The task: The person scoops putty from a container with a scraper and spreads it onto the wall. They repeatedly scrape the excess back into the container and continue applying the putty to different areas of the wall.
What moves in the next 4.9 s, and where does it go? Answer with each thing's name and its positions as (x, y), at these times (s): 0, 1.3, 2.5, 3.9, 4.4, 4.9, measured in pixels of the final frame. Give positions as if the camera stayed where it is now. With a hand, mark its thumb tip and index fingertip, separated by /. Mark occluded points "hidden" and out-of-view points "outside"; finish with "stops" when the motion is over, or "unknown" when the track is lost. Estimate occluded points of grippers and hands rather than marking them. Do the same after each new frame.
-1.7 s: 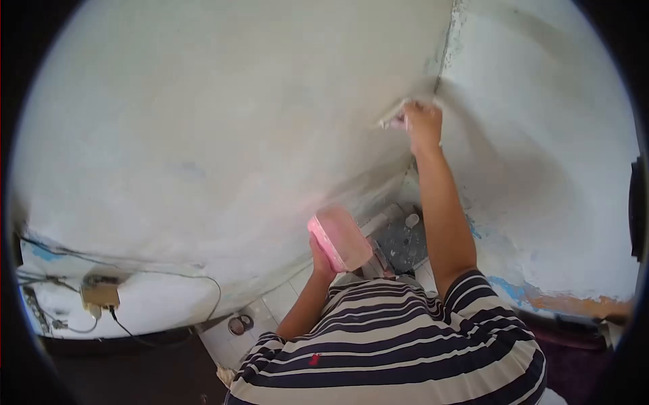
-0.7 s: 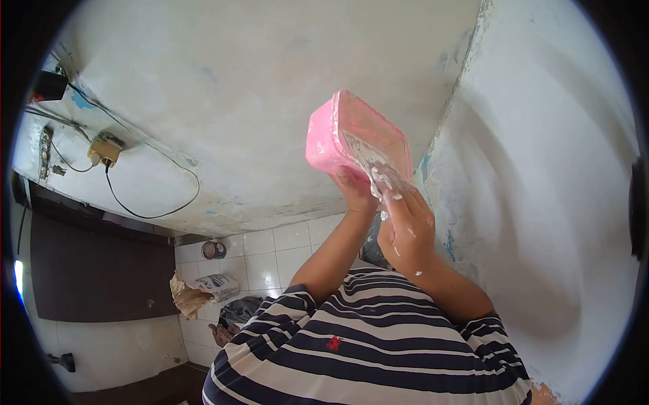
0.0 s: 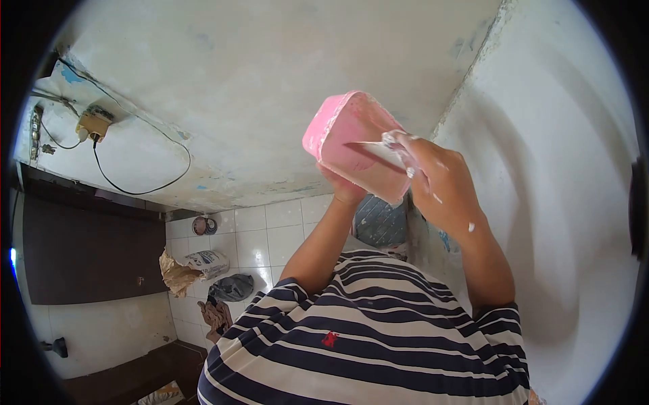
pink plastic container: (357, 146) (339, 147) (320, 158) (338, 170) (351, 184) (354, 180)
red putty scraper: (383, 151) (362, 149) (463, 64) (465, 49) (463, 71) (478, 17)
left hand: (312, 166)/(340, 128) (327, 125)/(335, 133) (304, 135)/(326, 147) (320, 147)/(343, 156) (329, 166)/(353, 171) unknown
right hand: (422, 162)/(401, 130) (383, 142)/(379, 134) (482, 58)/(480, 63) (487, 40)/(479, 47) (468, 82)/(470, 71) (486, 23)/(488, 22)

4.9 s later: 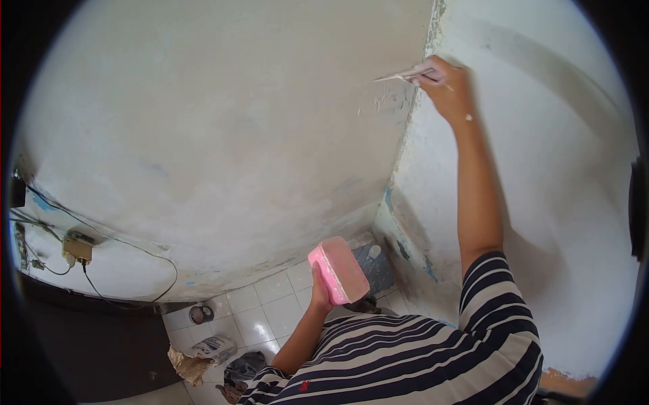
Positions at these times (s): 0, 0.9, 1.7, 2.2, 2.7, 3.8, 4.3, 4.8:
pink plastic container: (330, 257) (333, 250) (343, 236) (341, 237) (340, 235) (334, 235) (332, 239) hidden
red putty scraper: (404, 74) (405, 50) (380, 117) (393, 128) (390, 136) (413, 44) (387, 158) (427, 19)
right hand: (413, 78)/(415, 75) (413, 59)/(419, 56) (391, 116)/(397, 111) (395, 134)/(403, 125) (398, 135)/(403, 128) (425, 48)/(435, 40) (389, 160)/(397, 153) (443, 27)/(452, 21)

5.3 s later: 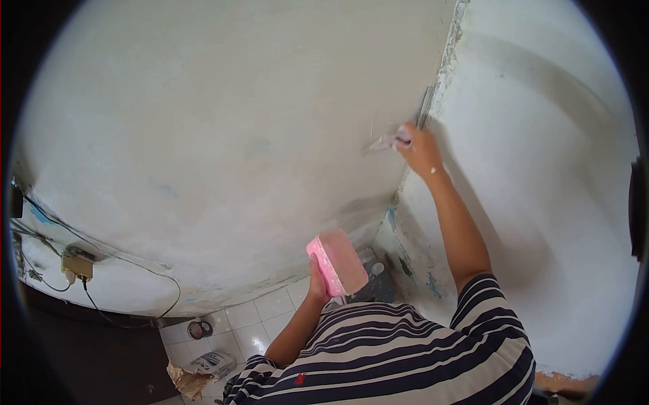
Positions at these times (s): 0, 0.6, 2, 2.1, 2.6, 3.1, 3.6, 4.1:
pink plastic container: hidden (336, 260) (341, 244) (343, 236) (316, 209) (306, 223) (322, 220) (338, 218)
red putty scraper: (385, 143) (393, 148) (413, 183) (405, 196) (333, 224) (291, 230) (324, 231) (393, 200)
right hand: (393, 143)/(402, 134) (400, 148)/(405, 139) (434, 199)/(432, 183) (420, 213)/(425, 190) (370, 251)/(353, 232) (334, 243)/(312, 227) (351, 236)/(341, 222) (409, 213)/(405, 192)

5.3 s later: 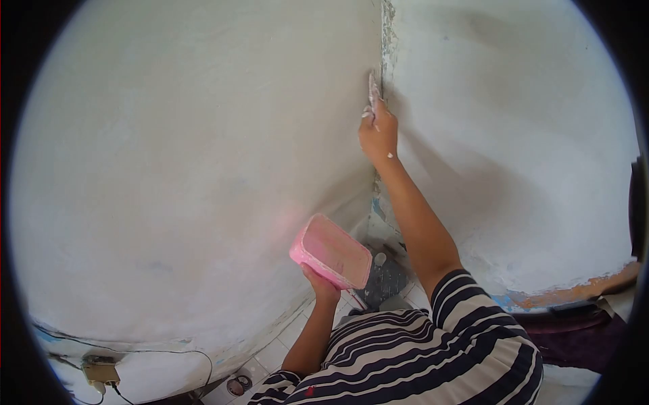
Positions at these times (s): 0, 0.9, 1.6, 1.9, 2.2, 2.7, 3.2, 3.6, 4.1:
pink plastic container: (331, 252) hidden (331, 266) (333, 264) (336, 262) (343, 257) (341, 256) stops
red putty scraper: (373, 93) (399, 150) (385, 138) (385, 138) (375, 134) (377, 132) (376, 111) (371, 73) (375, 78)
right hand: (376, 115)/(380, 87) (416, 147)/(416, 136) (395, 143)/(394, 132) (397, 138)/(395, 131) (384, 130)/(384, 126) (386, 127)/(385, 125) (392, 98)/(390, 96) (387, 70)/(385, 68) (385, 70)/(384, 68)

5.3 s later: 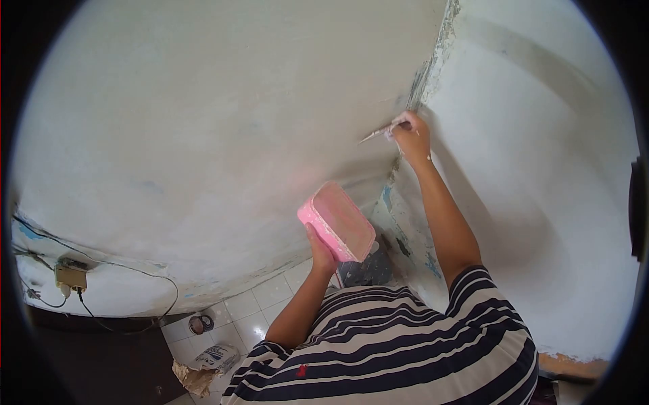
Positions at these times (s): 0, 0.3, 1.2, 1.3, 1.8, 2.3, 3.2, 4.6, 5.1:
pink plastic container: (337, 222) (337, 223) (337, 231) (337, 232) (332, 239) (331, 238) hidden hidden (333, 236)
red putty scraper: (382, 131) (407, 50) (425, 75) (435, 58) (437, 72) (426, 99) (476, 27) (471, 35) (413, 114)
left hand: (305, 224)/(326, 212) (306, 225)/(327, 215) (308, 226)/(329, 221) stops
right hand: (396, 124)/(396, 121) (433, 58)/(426, 48) (445, 69)/(443, 60) (459, 57)/(456, 48) (455, 60)/(452, 56) (442, 86)/(441, 83) (505, 35)/(503, 35) (497, 37)/(495, 29) (432, 107)/(431, 99)

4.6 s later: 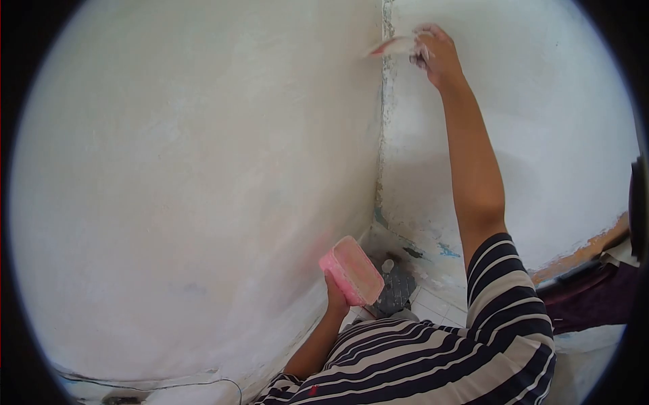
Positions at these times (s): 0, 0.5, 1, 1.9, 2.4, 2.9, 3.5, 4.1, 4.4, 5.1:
pink plastic container: hidden (354, 271) (357, 271) (354, 272) (358, 272) (356, 273) (354, 273) (353, 273) (351, 277) (348, 287)
red putty scraper: (396, 48) (372, 135) (394, 144) (382, 51) (370, 136) (384, 147) (391, 138) (397, 82) (371, 180) (387, 228)
right hand: (416, 39)/(412, 33) (385, 122)/(381, 116) (403, 143)/(409, 126) (393, 43)/(391, 46) (376, 118)/(376, 120) (394, 127)/(393, 128) (402, 122)/(401, 125) (413, 74)/(409, 78) (385, 163)/(384, 166) (395, 221)/(393, 222)

